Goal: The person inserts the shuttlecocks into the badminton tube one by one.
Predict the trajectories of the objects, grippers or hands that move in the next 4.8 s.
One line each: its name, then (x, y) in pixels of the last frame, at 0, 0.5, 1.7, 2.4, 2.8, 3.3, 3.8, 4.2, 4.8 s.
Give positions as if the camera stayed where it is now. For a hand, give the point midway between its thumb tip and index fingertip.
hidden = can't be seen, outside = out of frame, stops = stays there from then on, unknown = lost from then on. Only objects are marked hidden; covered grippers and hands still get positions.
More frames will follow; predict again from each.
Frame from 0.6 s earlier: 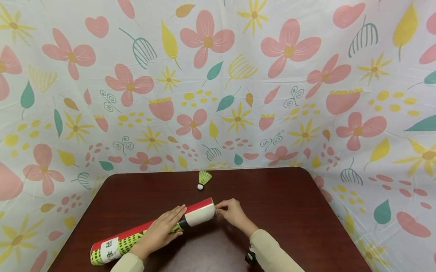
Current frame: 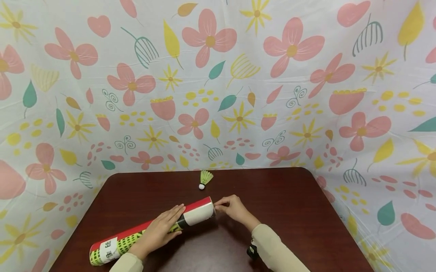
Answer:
yellow-green shuttlecock: (205, 179) (205, 179) (203, 182) (205, 188) (209, 187) (217, 190) (224, 192) (222, 196) (219, 200)
right hand: (222, 207) (222, 188) (217, 180) (220, 189) (224, 187) (232, 191) (239, 195) (237, 199) (230, 204)

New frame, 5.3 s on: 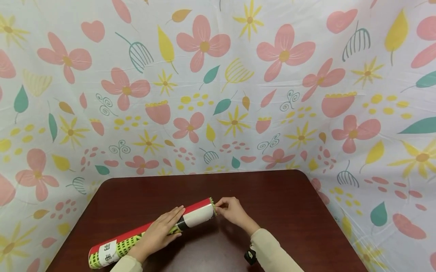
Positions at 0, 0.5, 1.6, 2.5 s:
red and white badminton tube: (151, 233) (154, 233) (144, 224) (140, 225)
left hand: (189, 222) (191, 223) (180, 206) (177, 205)
right hand: (222, 209) (221, 210) (242, 216) (246, 221)

